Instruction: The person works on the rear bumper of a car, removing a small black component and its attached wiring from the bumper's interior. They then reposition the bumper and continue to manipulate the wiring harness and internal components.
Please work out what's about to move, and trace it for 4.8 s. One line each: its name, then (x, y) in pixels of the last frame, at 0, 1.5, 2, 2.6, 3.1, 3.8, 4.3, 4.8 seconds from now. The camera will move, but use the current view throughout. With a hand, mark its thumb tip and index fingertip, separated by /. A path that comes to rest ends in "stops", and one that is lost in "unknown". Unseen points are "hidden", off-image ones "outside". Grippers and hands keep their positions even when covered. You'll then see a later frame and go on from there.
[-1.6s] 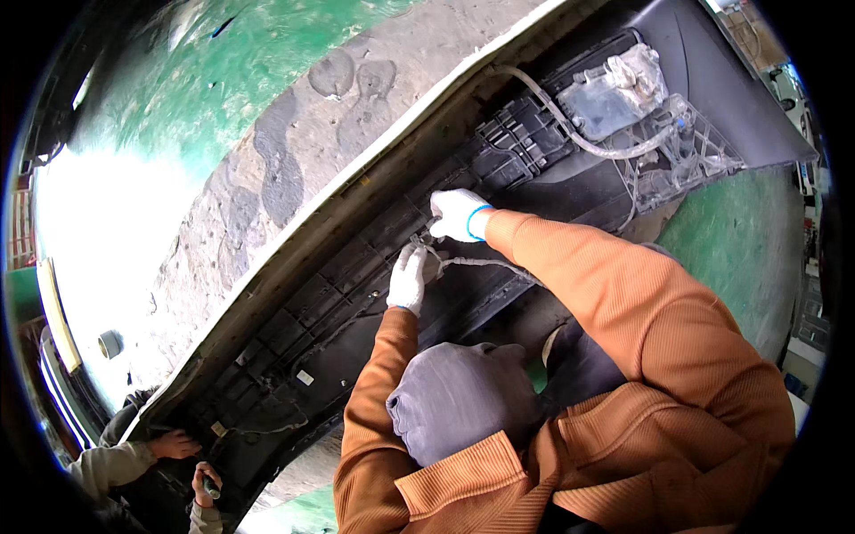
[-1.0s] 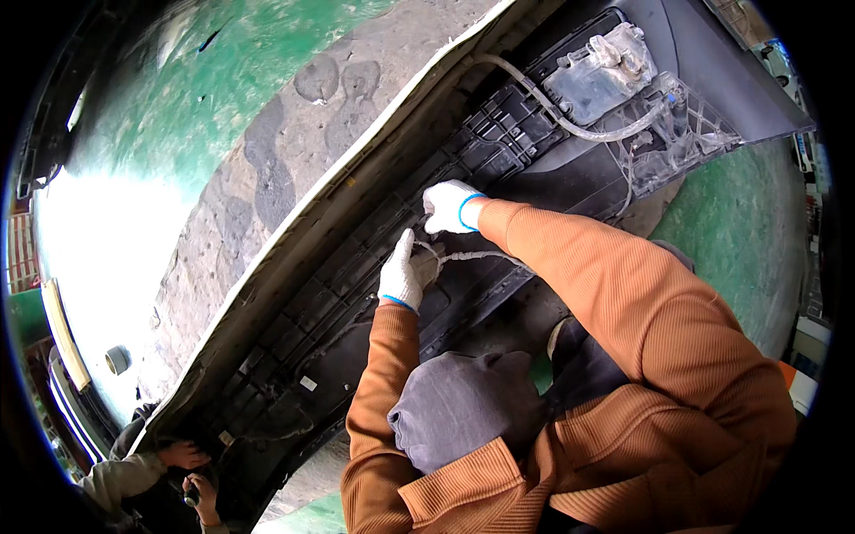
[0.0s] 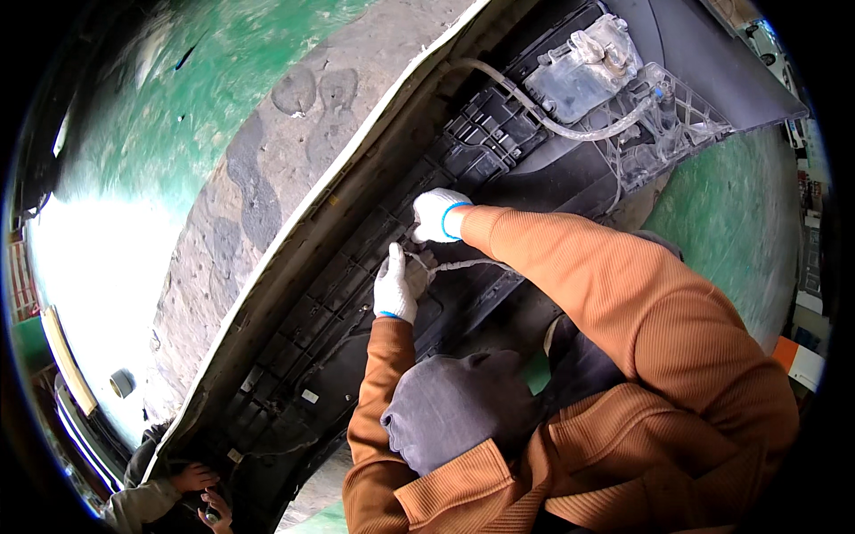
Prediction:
left hand: (393, 246)/(414, 246) (406, 257)/(412, 257) (398, 257)/(411, 249) (399, 260)/(408, 256) (402, 256)/(408, 258) (396, 267)/(398, 257) (411, 265)/(408, 253) (413, 266)/(406, 254)
right hand: (419, 236)/(427, 221) (430, 243)/(434, 241) (428, 239)/(431, 239) (424, 243)/(433, 242) (424, 243)/(440, 241) (419, 241)/(438, 229) (413, 244)/(444, 241) (409, 243)/(434, 227)

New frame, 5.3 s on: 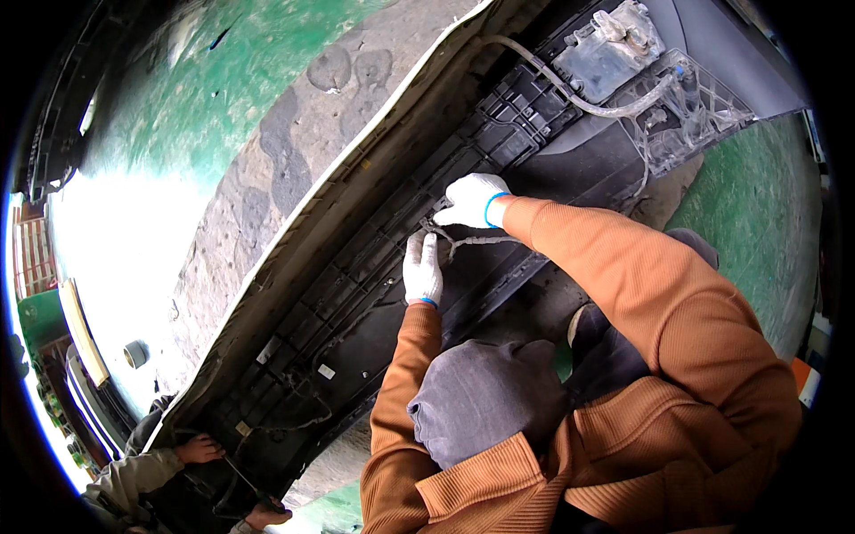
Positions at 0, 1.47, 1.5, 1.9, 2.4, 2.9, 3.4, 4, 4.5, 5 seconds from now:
left hand: (430, 236)/(433, 230) (427, 248)/(423, 235) (427, 246)/(424, 234) (433, 230)/(440, 229) (431, 230)/(437, 227) (449, 244)/(419, 228) (455, 237)/(433, 227) stops
right hand: (438, 219)/(459, 204) (441, 206)/(455, 210) (441, 207)/(456, 211) (443, 207)/(461, 206) (441, 212)/(458, 199) (440, 214)/(435, 193) (451, 223)/(439, 209) (454, 218)/(445, 213) stops

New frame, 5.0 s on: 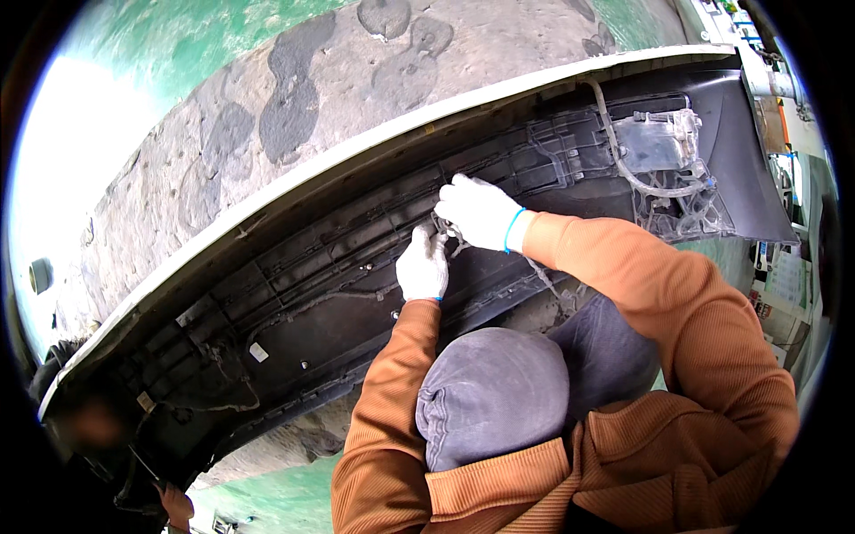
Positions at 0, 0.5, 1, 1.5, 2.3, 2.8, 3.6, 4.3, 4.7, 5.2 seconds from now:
right hand: (454, 222)/(448, 215) (452, 222)/(445, 212) (449, 229)/(450, 180) (465, 216)/(460, 201) (452, 217)/(459, 215) (450, 217)/(462, 215) (453, 216)/(463, 219) stops

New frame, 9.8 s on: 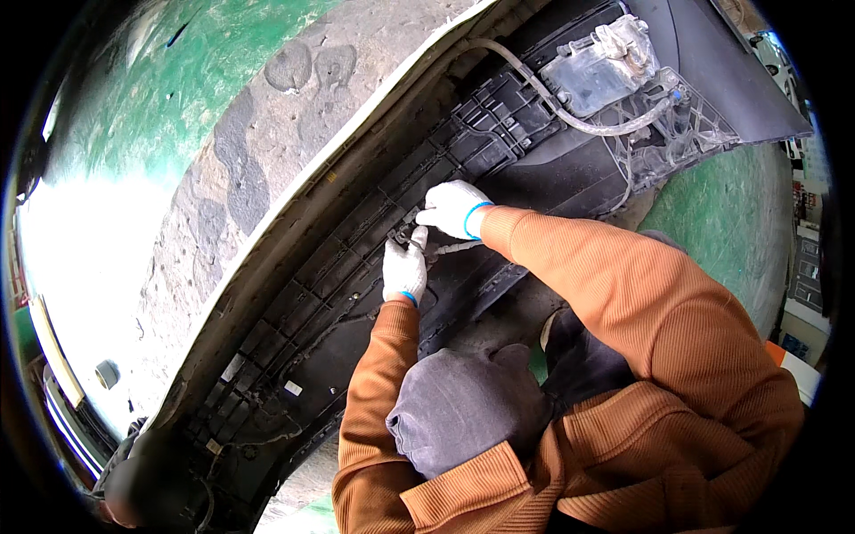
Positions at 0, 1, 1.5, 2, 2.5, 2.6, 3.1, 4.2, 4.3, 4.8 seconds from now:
left hand: (420, 228)/(412, 236) (425, 227)/(412, 237) (424, 225)/(414, 235) (424, 226)/(410, 236) (423, 229)/(411, 227) (420, 238)/(405, 231) (421, 249)/(406, 239) (405, 235)/(409, 234) (404, 236)/(411, 235) (414, 253)/(400, 239)
right hand: (419, 218)/(436, 213) (419, 215)/(424, 211) (430, 226)/(436, 215) (433, 222)/(438, 217) (426, 225)/(420, 209) (427, 232)/(418, 212) (420, 238)/(406, 218) stops

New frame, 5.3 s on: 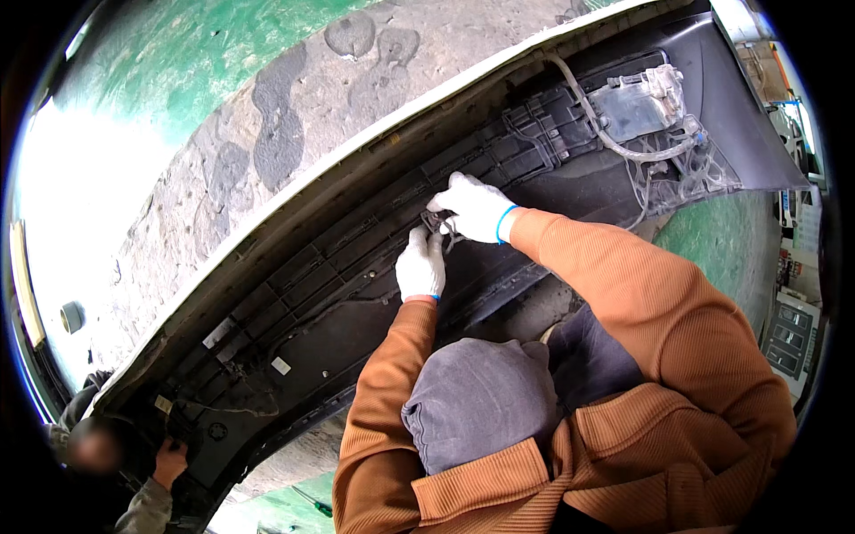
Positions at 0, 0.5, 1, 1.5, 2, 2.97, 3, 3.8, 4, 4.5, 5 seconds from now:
right hand: (446, 225)/(437, 208) (446, 225)/(437, 209) (447, 223)/(436, 209) (448, 224)/(439, 212) (453, 228)/(439, 199) (450, 221)/(457, 226) (450, 221)/(456, 225) (452, 211)/(450, 213) stops

